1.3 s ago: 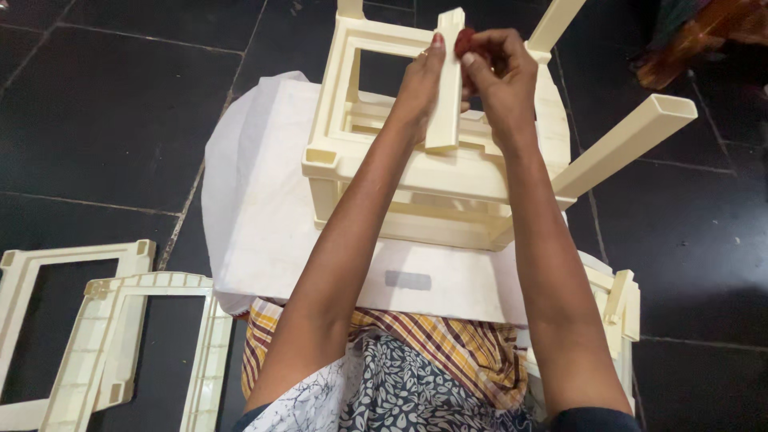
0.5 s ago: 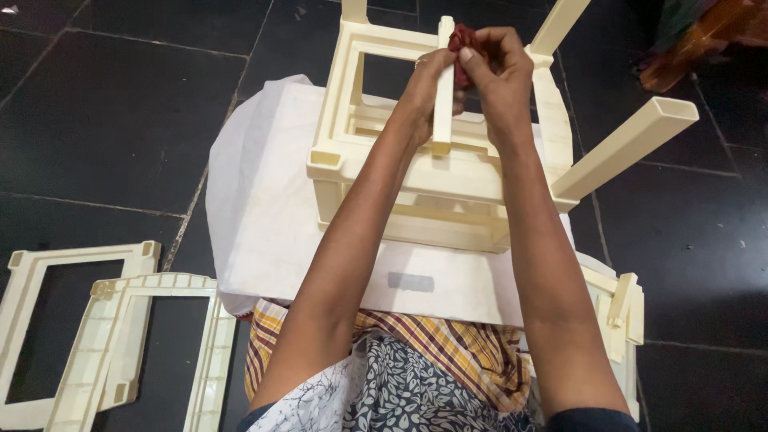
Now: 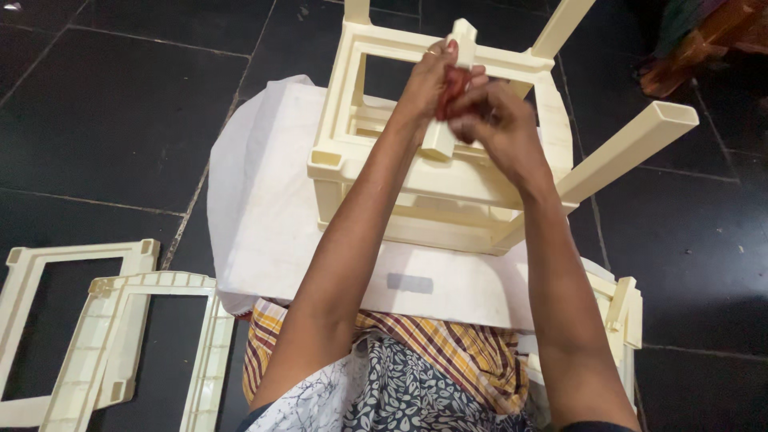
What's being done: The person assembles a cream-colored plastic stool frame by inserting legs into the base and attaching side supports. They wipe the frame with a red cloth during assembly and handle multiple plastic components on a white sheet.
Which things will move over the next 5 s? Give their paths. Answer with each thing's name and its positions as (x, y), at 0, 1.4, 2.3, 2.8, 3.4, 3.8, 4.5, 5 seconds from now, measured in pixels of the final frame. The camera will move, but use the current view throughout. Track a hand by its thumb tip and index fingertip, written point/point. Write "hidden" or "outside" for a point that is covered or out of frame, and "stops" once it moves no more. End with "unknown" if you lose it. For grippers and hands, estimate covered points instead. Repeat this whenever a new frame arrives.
red cloth: (455, 90) (472, 23) (440, 60) (476, 20) (469, 123) (508, 63) (380, 70) (345, 79)
cream plastic leg: (449, 90) (454, 107) (442, 76) (451, 77) (416, 73) (409, 100) (320, 144) (303, 147)
left hand: (448, 48)/(450, 44) (451, 42)/(485, 42) (430, 29)/(452, 25) (437, 36)/(463, 50) (381, 33)/(398, 31) (357, 118)/(341, 81) (340, 174)/(341, 149) (335, 174)/(338, 153)
right hand: (459, 123)/(465, 109) (475, 40)/(489, 0) (446, 83)/(460, 40) (476, 38)/(478, 4) (443, 134)/(454, 97) (478, 74)/(488, 30) (355, 98)/(342, 52) (321, 102)/(304, 54)

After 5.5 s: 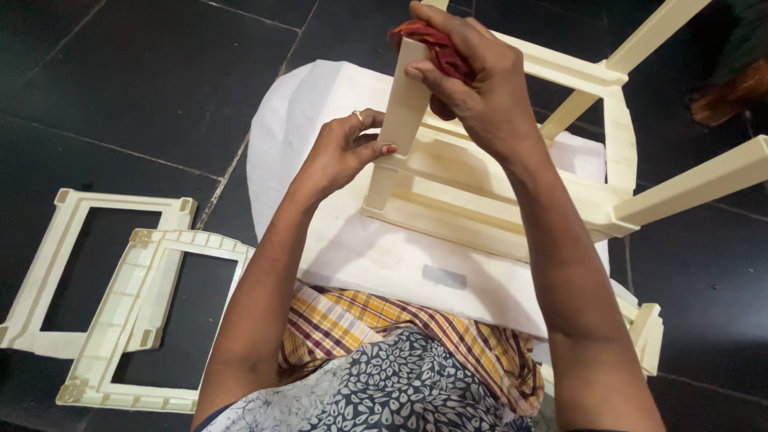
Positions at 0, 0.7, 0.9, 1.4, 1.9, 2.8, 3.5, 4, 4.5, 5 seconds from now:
red cloth: (437, 48) (489, 124) (479, 126) (469, 126) (463, 133) (604, 171) (723, 233) outside outside outside
cream plastic leg: (406, 101) (401, 105) (401, 105) (401, 105) (401, 105) (401, 105) (401, 105) (401, 105) (401, 105) (545, 55)
cream plastic stool frame: (498, 146) (498, 146) (498, 146) (498, 146) (498, 146) (498, 146) (498, 146) (498, 146) (506, 142) (511, 129)
cream plastic rectangular tier panel: (166, 319) (166, 319) (171, 304) (166, 296) (41, 137) (491, 65) (601, 94) outside outside outside
left hand: (391, 145)/(396, 126) (234, 243)/(216, 233) (252, 289)/(220, 278) (237, 294)/(224, 284) (163, 157)/(161, 127) (652, 88)/(642, 74) (687, 107)/(696, 96) (678, 231)/(715, 209) (392, 65)/(398, 64) (481, 27)/(478, 34)
right hand: (407, 69)/(416, 8) (464, 107)/(465, 104) (458, 113)/(458, 109) (449, 119)/(451, 109) (456, 129)/(456, 110) (643, 133)/(637, 114) (677, 209)/(737, 204) (702, 215)/outside (743, 230)/outside outside

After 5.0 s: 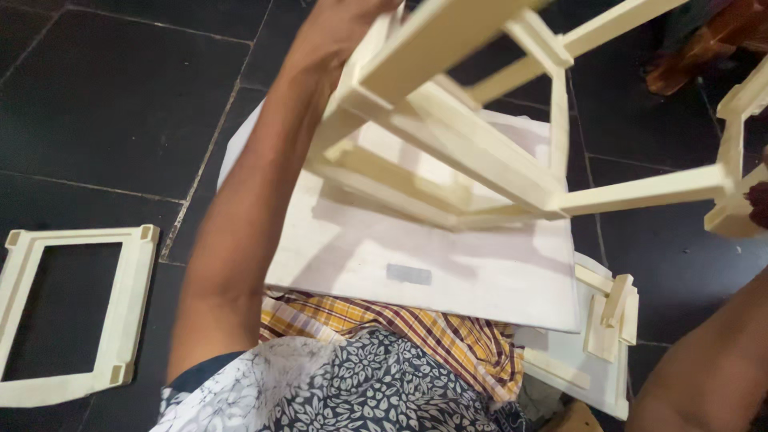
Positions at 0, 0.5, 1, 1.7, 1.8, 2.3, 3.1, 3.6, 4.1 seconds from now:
red cloth: (758, 202) (718, 213) (679, 226) (673, 237) (678, 241) (692, 255) (722, 283) (685, 280) (625, 288)
cream plastic leg: (444, 36) (482, 109) (530, 142) (522, 157) (522, 157) hidden hidden hidden hidden
cream plastic stool frame: (450, 114) (351, 80) (383, 111) (382, 117) (382, 117) (386, 105) (346, 122) (368, 118) (368, 118)
cream plastic rectangular tier panel: (746, 138) (737, 122) (692, 125) (667, 132) (669, 132) (683, 144) (683, 167) (635, 175) (577, 188)
left hand: (398, 22)/(399, 28) outside/(389, 4) (483, 33)/(471, 38) (177, 52)/(160, 4) (249, 149)/(213, 72) (304, 54)/(283, 40) (267, 17)/(257, 3) (343, 166)/(348, 120) (486, 185)/(482, 173)
right hand: (726, 160)/(737, 160) (715, 173)/(719, 181) (665, 187)/(682, 186) (658, 203)/(673, 197) (663, 206)/(674, 201) (677, 221)/(687, 212) (722, 237)/(701, 226) (674, 241)/(667, 227) (636, 250)/(607, 232)

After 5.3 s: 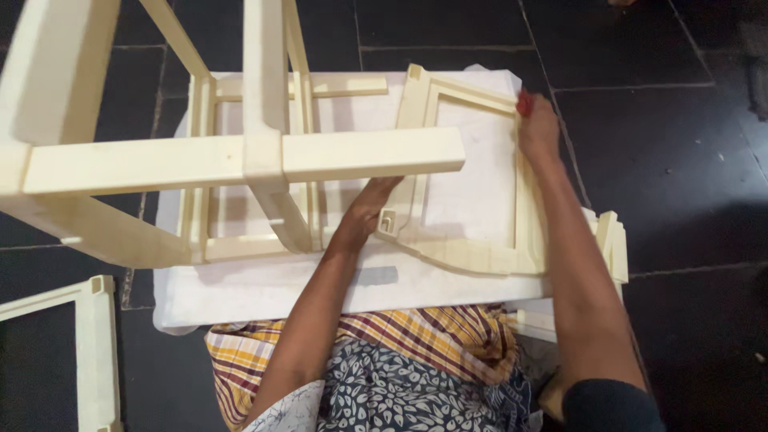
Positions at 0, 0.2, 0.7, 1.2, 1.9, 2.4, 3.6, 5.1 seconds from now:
red cloth: (524, 104) (436, 80) (433, 96) (431, 112) (438, 94) (496, 100) (418, 213) (532, 125)
left hand: (402, 170)/(404, 157) (390, 164)/(406, 157) (396, 170)/(406, 168) (396, 197)/(404, 173) (404, 188)/(407, 172) (395, 187)/(398, 165) (389, 181)/(401, 158) (404, 171)/(409, 157)
right hand: (524, 103)/(521, 98) (434, 90)/(435, 84) (421, 173)/(411, 154) (432, 124)/(431, 122) (436, 98)/(435, 96) (494, 104)/(494, 97) (426, 217)/(419, 215) (532, 133)/(534, 125)

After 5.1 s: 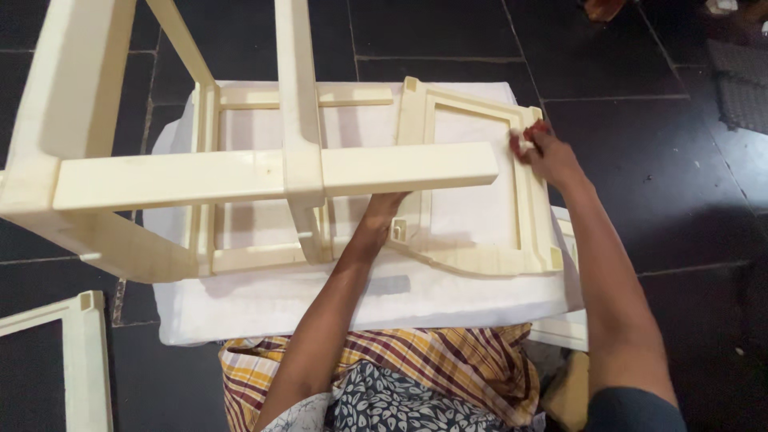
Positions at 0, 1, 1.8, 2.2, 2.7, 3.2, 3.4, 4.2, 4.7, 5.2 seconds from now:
red cloth: (528, 138) (432, 245) (474, 247) (530, 195) (519, 133) (402, 107) (410, 143) (405, 117) (462, 96) (552, 183)
cream plastic rectangular tier panel: (474, 182) (472, 183) (474, 184) (471, 187) (470, 185) (470, 182) (473, 185) (474, 186) (474, 188) (479, 165)
left hand: (408, 183)/(412, 169) (406, 188)/(404, 174) (401, 190)/(401, 170) (400, 188)/(405, 172) (396, 195)/(402, 174) (392, 197)/(395, 171) (394, 194)/(394, 169) (389, 199)/(389, 176) (396, 197)/(402, 176) (407, 185)/(406, 172)
right hand: (529, 146)/(530, 138) (432, 256)/(424, 240) (476, 262)/(459, 254) (540, 199)/(532, 185) (526, 124)/(512, 125) (404, 114)/(396, 116) (400, 180)/(400, 162) (397, 139)/(404, 121) (459, 102)/(454, 92) (554, 162)/(546, 166)

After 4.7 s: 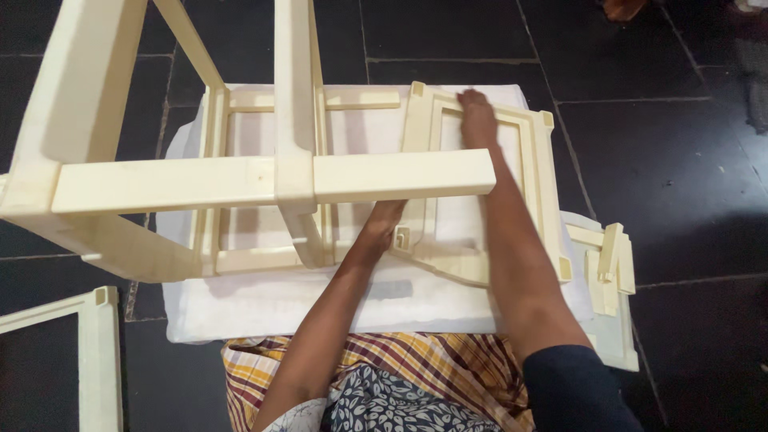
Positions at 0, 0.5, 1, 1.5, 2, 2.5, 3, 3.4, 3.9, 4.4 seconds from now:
red cloth: (468, 97) (558, 186) (455, 293) (480, 292) stops
cream plastic rectangular tier panel: (480, 190) (485, 166) (503, 132) (534, 129) (581, 151) (602, 126) (597, 101) (640, 88) (589, 141) (513, 93)
left hand: (402, 199)/(408, 177) (412, 187)/(411, 174) (430, 174)/(431, 161) (459, 186)/(457, 169) (485, 205)/(476, 179) (455, 237)/(437, 214) (422, 283)/(425, 214) (402, 199)/(394, 133) (417, 73)/(405, 26) outside
right hand: (466, 104)/(461, 93) (561, 164)/(553, 168) (450, 277)/(453, 258) (536, 260)/(536, 242) (494, 176)/(497, 144) (465, 120)/(478, 87) (461, 101)/(479, 72) (542, 94)/(546, 62) (694, 111)/(597, 70) (553, 3)/(483, 28)

